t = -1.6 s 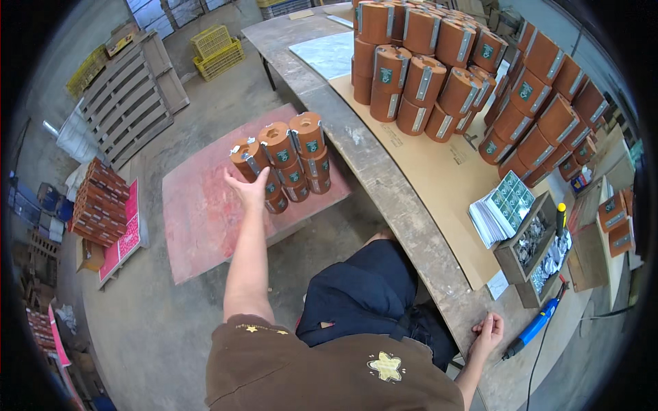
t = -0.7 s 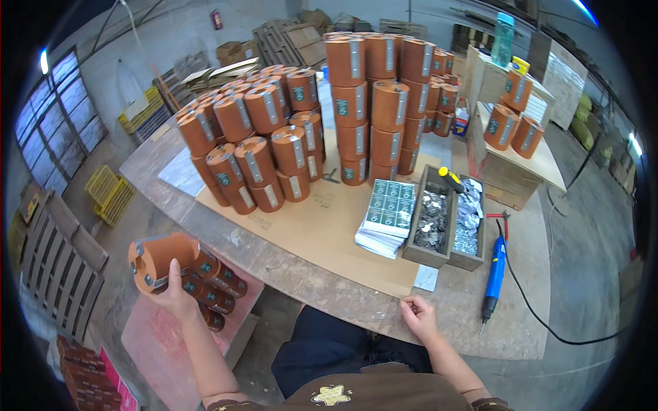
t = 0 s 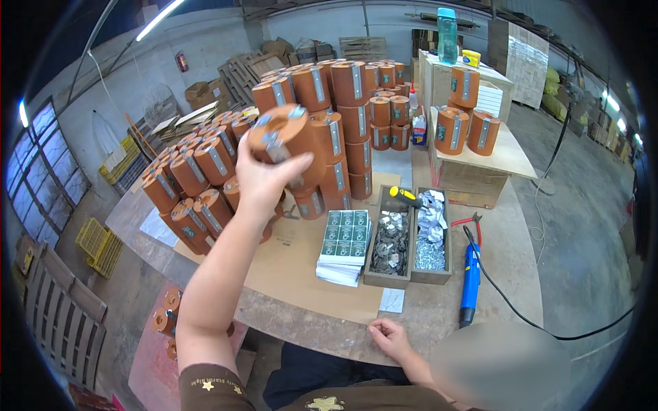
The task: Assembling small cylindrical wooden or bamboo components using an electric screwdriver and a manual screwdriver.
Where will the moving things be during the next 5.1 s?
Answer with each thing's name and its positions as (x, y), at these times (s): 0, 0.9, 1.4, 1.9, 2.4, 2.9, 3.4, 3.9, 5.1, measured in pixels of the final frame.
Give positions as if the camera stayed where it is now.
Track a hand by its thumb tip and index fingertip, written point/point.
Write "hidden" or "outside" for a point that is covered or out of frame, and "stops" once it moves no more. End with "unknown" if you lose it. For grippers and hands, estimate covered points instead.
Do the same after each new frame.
brown wooden cylinder with metal strips: (286, 142) (320, 96) stops
left hand: (311, 157)/(271, 126) (352, 146)/(314, 126) (260, 295)/(259, 294) (226, 345)/(225, 347) (322, 323)/(315, 331) (336, 323)/(329, 327) (338, 323)/(330, 329) (350, 306)/(347, 304) (440, 251)/(438, 248)
right hand: (371, 328)/(371, 327) (371, 327)/(370, 326) (384, 321)/(383, 321) (386, 322)/(386, 322) (379, 327)/(379, 325) (415, 300)/(415, 300) (463, 284)/(480, 274) (476, 287)/(468, 273) (484, 278)/(473, 267)

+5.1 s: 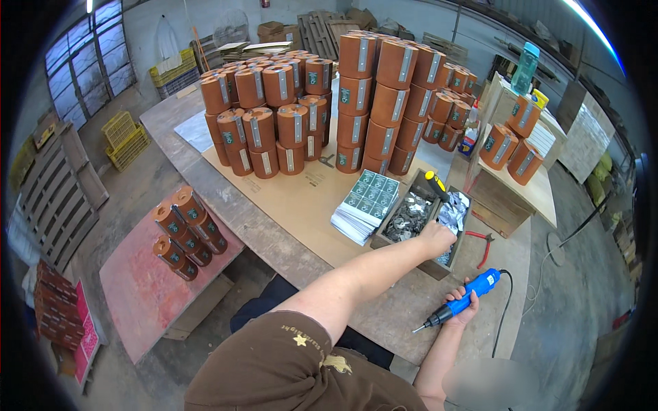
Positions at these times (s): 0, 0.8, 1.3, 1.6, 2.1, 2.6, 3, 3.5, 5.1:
blue electric screwdriver: (466, 296) (481, 304) (465, 311) (470, 296) (476, 284) (482, 283) (482, 281) (484, 284) (468, 292)
left hand: (446, 248)/(445, 245) (359, 319)/(363, 310) (356, 325)/(362, 322) (360, 315)/(365, 313) (367, 313)/(372, 311) (369, 304)/(375, 305) (368, 303)/(373, 305) (368, 306)/(373, 310) (377, 313)/(380, 314)
right hand: (475, 292)/(468, 278) (492, 305)/(491, 268) (458, 315)/(473, 279) (459, 303)/(472, 267) (459, 293)/(471, 259) (466, 291)/(477, 258) (466, 290)/(477, 256) (468, 294)/(479, 258) (475, 299)/(487, 253)

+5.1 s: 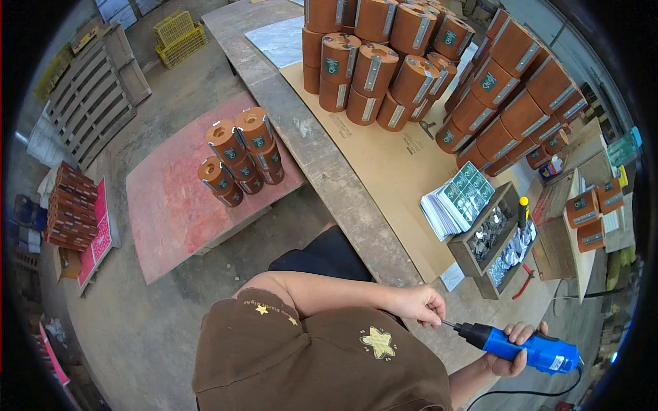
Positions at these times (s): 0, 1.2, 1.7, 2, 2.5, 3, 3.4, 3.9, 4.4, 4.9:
brown wooden cylinder with metal strips: (215, 174) (215, 174) (215, 174) (215, 174) (215, 174) (215, 174) (215, 174) (215, 174) (213, 174) (194, 185)
blue electric screwdriver: (519, 347) hidden (516, 351) (517, 354) (517, 348) (516, 341) (512, 336) (534, 349) (547, 341) (539, 361)
small silver screw: hidden hidden hidden hidden (434, 325) (431, 327) (430, 322) (469, 316) (482, 304) (472, 319)
left hand: (437, 322)/(437, 322) (438, 331)/(439, 328) (434, 334)/(433, 331) (434, 334)/(434, 331) (440, 310)/(433, 324) (429, 326)/(428, 327) (429, 323)/(427, 323) (327, 185)/(321, 167) (227, 181)/(213, 170) (204, 185)/(186, 183)

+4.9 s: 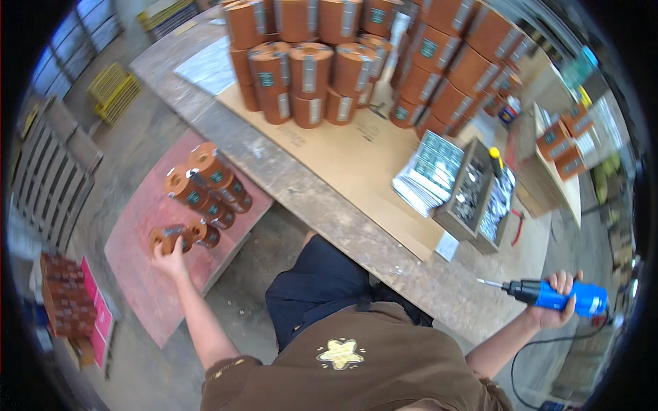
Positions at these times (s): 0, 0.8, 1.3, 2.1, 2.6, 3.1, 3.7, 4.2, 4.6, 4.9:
brown wooden cylinder with metal strips: (170, 240) (437, 284) (448, 271) (448, 271) (444, 273) (450, 276) stops
blue electric screwdriver: (558, 296) (550, 321) (545, 317) (546, 313) (549, 317) (553, 324) (551, 330) (550, 336) (551, 331) (553, 330)
small silver screw: (480, 281) (480, 306) (476, 308) (478, 305) (482, 304) (509, 319) (507, 326) stops
left hand: (179, 238)/(162, 241) (425, 306)/(438, 286) (436, 290)/(448, 273) (441, 292)/(450, 273) (433, 292)/(446, 275) (453, 201)/(455, 196) (441, 193)/(441, 194) (441, 193)/(442, 195) (450, 204)/(451, 199) (457, 202)/(456, 198)
right hand: (572, 300)/(580, 269) (561, 329)/(572, 302) (555, 324)/(565, 298) (554, 320)/(564, 294) (553, 322)/(563, 298) (547, 324)/(560, 302) (545, 329)/(558, 309) (545, 333)/(557, 314) (546, 329)/(558, 309) (548, 328)/(560, 308)

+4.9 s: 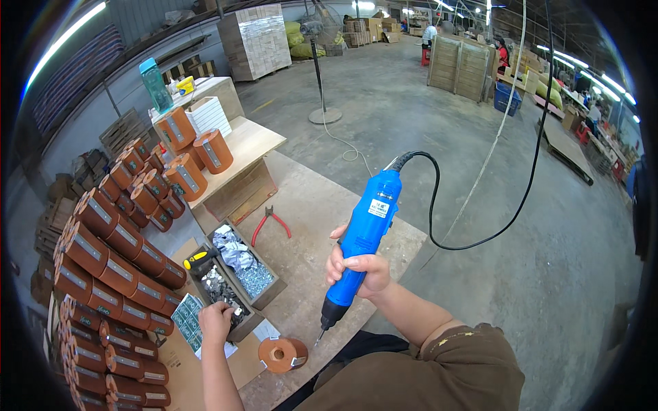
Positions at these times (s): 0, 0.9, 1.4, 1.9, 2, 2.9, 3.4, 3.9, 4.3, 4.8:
blue electric screwdriver: (362, 245) (345, 267) (339, 272) (343, 272) (343, 272) (341, 275) (332, 282) (313, 291) (287, 304) (272, 321)
small metal plate: hidden (230, 320) (263, 357) (271, 362) (271, 361) (291, 355) stops
small silver screw: (315, 345) (308, 358) (308, 357) (311, 358) (311, 358) (309, 361) (304, 365) (286, 370) (260, 370) hidden
left hand: (230, 310)/(227, 310) (224, 320)/(226, 318) (261, 359)/(258, 353) (258, 364)/(262, 350) (260, 365)/(268, 352) (302, 358)/(285, 350) (296, 363)/(286, 354) (296, 363)/(286, 354) unknown
right hand: (352, 263)/(334, 232) (350, 267)/(324, 237) (346, 267)/(319, 239) (351, 267)/(325, 238) (351, 267)/(324, 238) (350, 271)/(321, 243) (341, 281)/(310, 250) (318, 294)/(290, 259) (289, 321)/(260, 280) (270, 348)/(244, 304)

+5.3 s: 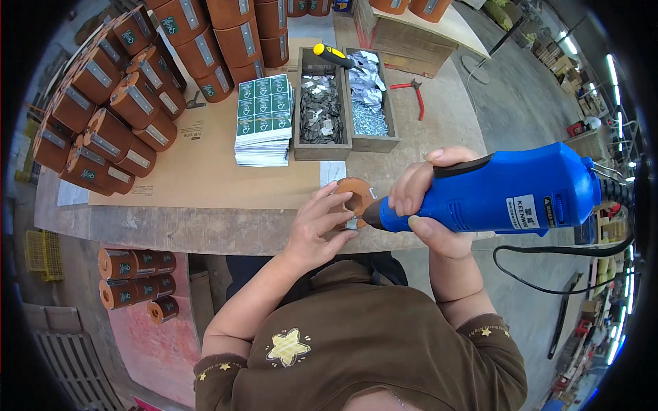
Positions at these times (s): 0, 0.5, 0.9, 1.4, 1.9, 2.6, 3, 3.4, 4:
blue electric screwdriver: (485, 193) (481, 187) (478, 178) (473, 172) (469, 174) (465, 166) (485, 175) (502, 189) (502, 196)
small metal plate: (352, 223) (352, 223) (352, 224) (352, 224) (352, 225) (352, 224) (349, 220) (347, 211) (342, 196)
right hand: (412, 220)/(438, 149) (390, 225)/(408, 150) (392, 215)/(407, 146) (390, 210)/(405, 149) (380, 214)/(398, 157) (401, 197)/(413, 135) (480, 183)/(485, 127) (495, 195)/(505, 141) (504, 203)/(514, 150)

